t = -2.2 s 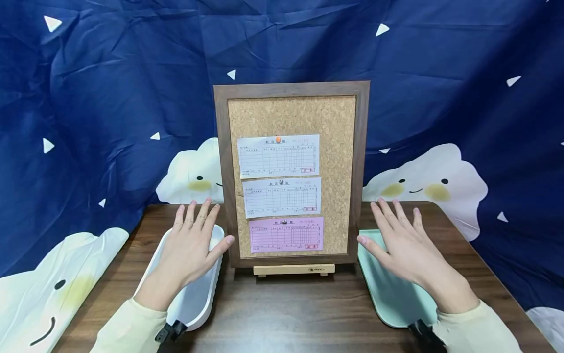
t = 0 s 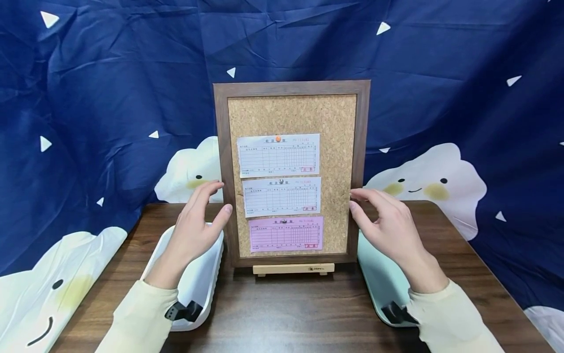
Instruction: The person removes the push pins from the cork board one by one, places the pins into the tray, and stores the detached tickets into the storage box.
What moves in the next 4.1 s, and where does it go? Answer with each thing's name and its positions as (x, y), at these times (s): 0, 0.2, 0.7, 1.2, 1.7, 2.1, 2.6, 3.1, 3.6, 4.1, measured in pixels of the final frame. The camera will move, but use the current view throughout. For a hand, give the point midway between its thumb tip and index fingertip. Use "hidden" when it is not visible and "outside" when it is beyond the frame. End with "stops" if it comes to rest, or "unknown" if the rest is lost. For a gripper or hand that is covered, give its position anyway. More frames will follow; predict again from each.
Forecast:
left hand: (233, 194) (234, 191) (235, 184) (239, 178) (242, 173) (244, 168) (246, 163) (247, 162) (250, 160) (250, 157)
right hand: (360, 199) (355, 196) (340, 190) (327, 182) (326, 169) (320, 162) (313, 155) (304, 151) (297, 146) (292, 142)

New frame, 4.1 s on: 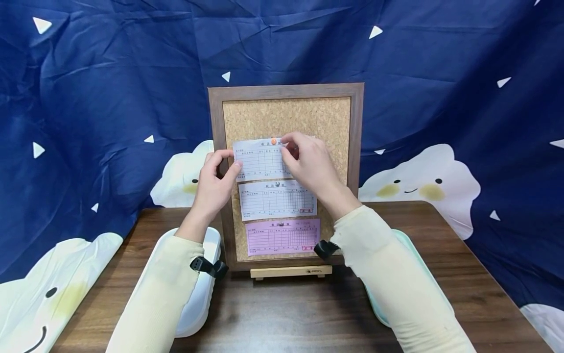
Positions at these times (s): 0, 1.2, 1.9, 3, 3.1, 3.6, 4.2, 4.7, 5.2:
white paper ticket: (275, 159) (274, 158) (274, 158) (274, 158) (274, 158) (274, 158) (272, 158) (269, 157) (261, 159)
right hand: (288, 145) (281, 142) (283, 143) (283, 144) (283, 144) (284, 145) (287, 147) (291, 148) (298, 150)

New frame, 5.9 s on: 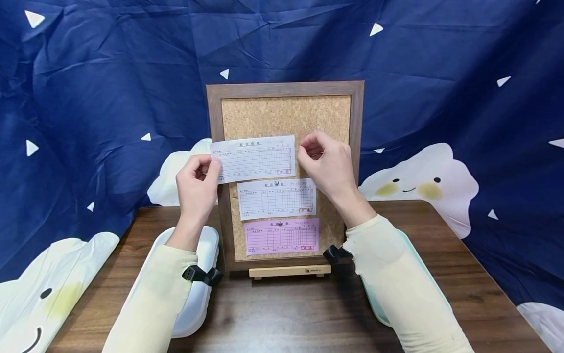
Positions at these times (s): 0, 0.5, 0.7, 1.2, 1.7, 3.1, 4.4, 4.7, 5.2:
white paper ticket: (254, 159) (246, 157) (245, 156) (239, 158) (231, 161) (217, 174) (203, 190) (198, 195) (193, 203)
left hand: (224, 162) (216, 160) (214, 160) (207, 160) (201, 164) (186, 176) (175, 190) (172, 195) (167, 203)
right hand: (309, 148) (318, 151) (320, 151) (327, 155) (330, 158) (352, 171) (370, 191) (374, 195) (377, 202)

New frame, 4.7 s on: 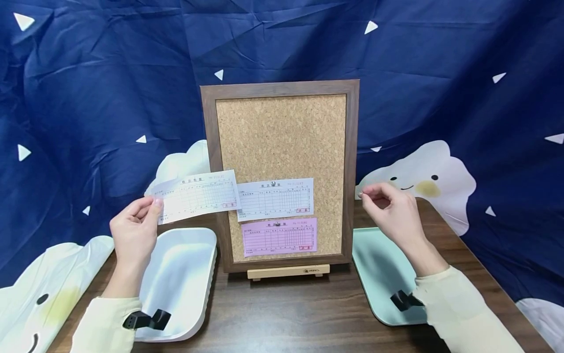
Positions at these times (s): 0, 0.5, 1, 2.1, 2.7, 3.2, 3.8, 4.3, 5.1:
white paper ticket: (195, 197) (190, 205) (186, 212) (178, 224) (174, 231) (172, 239) (174, 249) (174, 257) (178, 261)
orange push pin: hidden hidden hidden (373, 227) (374, 234) (375, 239) (377, 245) (377, 249) (379, 251)
left hand: (167, 198) (163, 206) (159, 212) (151, 223) (144, 230) (142, 236) (147, 246) (148, 251) (157, 252)
right hand: (371, 194) (374, 201) (379, 211) (382, 227) (382, 233) (384, 237) (386, 245) (386, 250) (387, 250)

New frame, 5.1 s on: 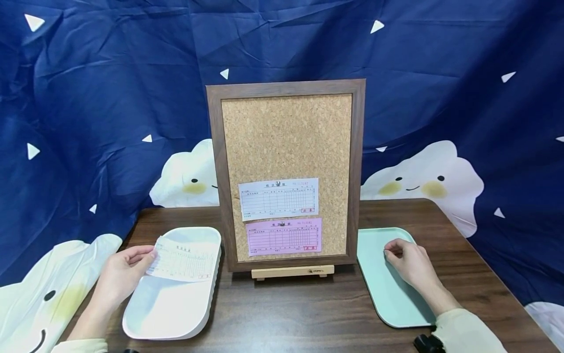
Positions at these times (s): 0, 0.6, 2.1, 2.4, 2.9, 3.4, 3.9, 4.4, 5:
white paper ticket: (182, 260) (189, 274) stops
left hand: (162, 250) (150, 248) (167, 246) (171, 245) (182, 242) (193, 239) (201, 236) (212, 234) (221, 227)
right hand: (392, 251) (395, 251) (394, 237) (391, 235) (385, 229) (382, 228) (378, 225) (375, 224) (370, 223)

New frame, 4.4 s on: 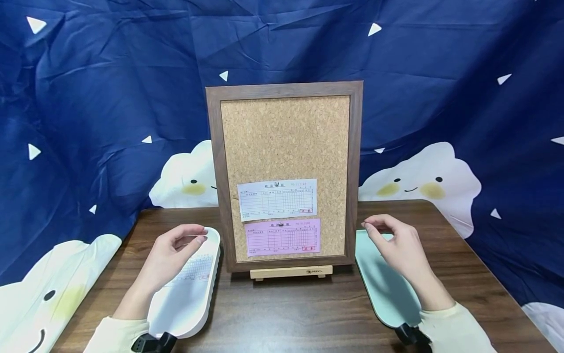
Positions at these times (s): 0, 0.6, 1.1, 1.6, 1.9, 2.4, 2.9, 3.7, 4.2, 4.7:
left hand: (211, 234) (220, 228) (226, 225) (230, 220) (233, 215) (238, 208) (243, 203) (247, 197) (250, 197) (253, 197)
right hand: (373, 224) (368, 224) (360, 222) (353, 220) (348, 217) (334, 213) (319, 209) (306, 197) (299, 194) (293, 190)

